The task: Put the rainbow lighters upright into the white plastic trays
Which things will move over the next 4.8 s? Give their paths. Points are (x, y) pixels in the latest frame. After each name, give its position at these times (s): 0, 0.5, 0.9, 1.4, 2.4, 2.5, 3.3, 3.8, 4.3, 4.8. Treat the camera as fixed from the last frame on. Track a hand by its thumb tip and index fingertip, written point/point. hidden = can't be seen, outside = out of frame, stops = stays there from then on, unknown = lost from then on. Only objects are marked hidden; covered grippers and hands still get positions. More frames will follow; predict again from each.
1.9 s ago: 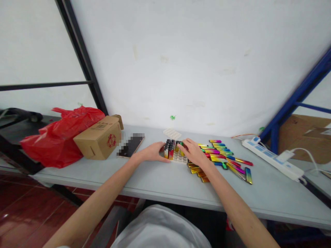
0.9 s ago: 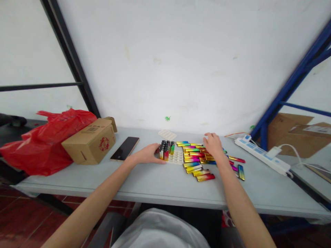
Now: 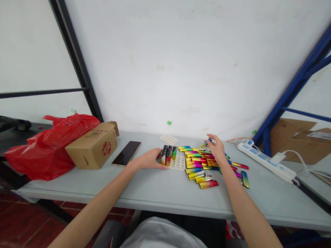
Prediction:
blue and gold lighter: (208, 143) (198, 145) (197, 146) (190, 149) (175, 152) (174, 155) stops
blue and gold lighter: (184, 147) (184, 147) (184, 147) (184, 147) (184, 147) (184, 147) (188, 147) (192, 150) (192, 146) (192, 144)
right hand: (205, 140)/(206, 136) (196, 138)/(194, 141) (191, 141)/(197, 150) (184, 145)/(189, 154) (172, 156)/(178, 159) (176, 152)/(180, 158) (188, 148)/(186, 147) (187, 151)/(189, 150) (189, 146)/(187, 145) (186, 144)/(191, 149)

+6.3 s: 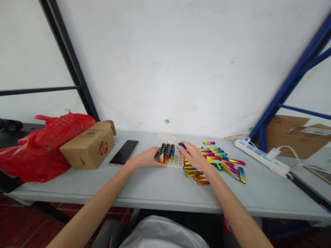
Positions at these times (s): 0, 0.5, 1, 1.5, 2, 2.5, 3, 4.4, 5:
blue and gold lighter: (182, 146) (174, 154) (172, 156) (172, 156) (172, 156) (172, 156) (172, 156) hidden hidden
silver and gold lighter: hidden hidden (200, 146) (197, 145) (190, 144) (186, 147) (186, 147) (170, 159) (170, 159)
right hand: (178, 147)/(180, 152) (172, 157)/(178, 161) (195, 145)/(194, 146) (197, 145)/(196, 146) (190, 137)/(188, 142) (181, 143)/(190, 152) (180, 145)/(189, 153) (182, 149)/(185, 154) (196, 147)/(196, 148)

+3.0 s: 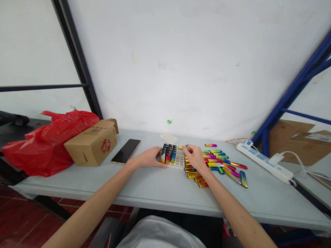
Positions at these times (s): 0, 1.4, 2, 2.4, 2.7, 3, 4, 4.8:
silver and gold lighter: (188, 148) (171, 159) stops
red and gold lighter: (203, 184) (203, 184) (203, 184) (203, 184) (205, 179) (199, 171) (195, 173) (195, 173)
silver and gold lighter: hidden hidden hidden hidden hidden hidden (195, 164) (186, 144)
right hand: (182, 146)/(190, 154) (183, 150)/(186, 155) (198, 149)/(197, 150) (204, 178)/(201, 172) (205, 183)/(200, 176) (198, 172)/(196, 168) (198, 166)/(196, 165) (184, 142)/(183, 147)

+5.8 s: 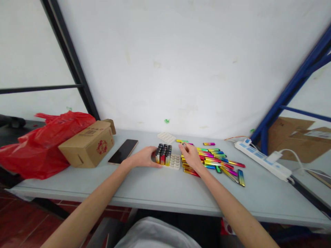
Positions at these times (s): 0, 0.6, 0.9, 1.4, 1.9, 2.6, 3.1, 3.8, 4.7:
silver and gold lighter: (186, 147) (176, 151) (174, 152) (174, 152) (174, 152) (174, 152) (174, 152) (174, 152) hidden
green and gold lighter: hidden hidden hidden (202, 148) (200, 141) (200, 140) (196, 139) (194, 143) (177, 152)
right hand: (179, 145)/(184, 152) (174, 150)/(177, 155) (174, 153)/(175, 153) (200, 148)/(198, 146) (199, 143)/(197, 142) (199, 134)/(195, 139) (191, 135)/(194, 146) (188, 139)/(191, 148) (173, 154)/(177, 157)

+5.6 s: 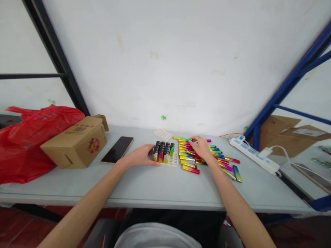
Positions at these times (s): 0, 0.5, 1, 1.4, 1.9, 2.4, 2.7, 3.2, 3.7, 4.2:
green and gold lighter: (190, 140) (189, 140) (184, 148) (185, 145) (177, 147) (173, 151) stops
green and gold lighter: (179, 138) (179, 138) (179, 138) (179, 138) (179, 138) (179, 138) (179, 138) (180, 138) (191, 137) (182, 143)
left hand: (160, 165)/(156, 153) (160, 165)/(155, 154) (160, 165)/(155, 154) (160, 166)/(155, 154) (160, 166)/(156, 154) (160, 165)/(156, 153) (160, 166)/(156, 154) (160, 165)/(156, 153) (160, 164)/(160, 151) (161, 161)/(162, 148)
right hand: (188, 141)/(188, 140) (185, 136)/(184, 141) (183, 139)/(183, 152) (185, 137)/(182, 149) (174, 147)/(176, 151) (170, 154)/(176, 157) (185, 139)/(182, 140) (180, 140)/(179, 139) (188, 134)/(188, 138) (181, 137)/(182, 146)

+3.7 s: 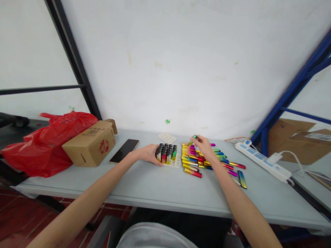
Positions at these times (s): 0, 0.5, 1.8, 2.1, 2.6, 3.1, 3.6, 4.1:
green and gold lighter: (193, 140) (185, 146) (181, 148) (179, 154) (176, 155) stops
right hand: (190, 137)/(192, 141) (183, 140)/(184, 149) (177, 149)/(180, 152) (175, 152)/(178, 154) (174, 154)/(178, 156) (176, 154)/(180, 157) (188, 144)/(188, 147) (192, 147)/(190, 145)

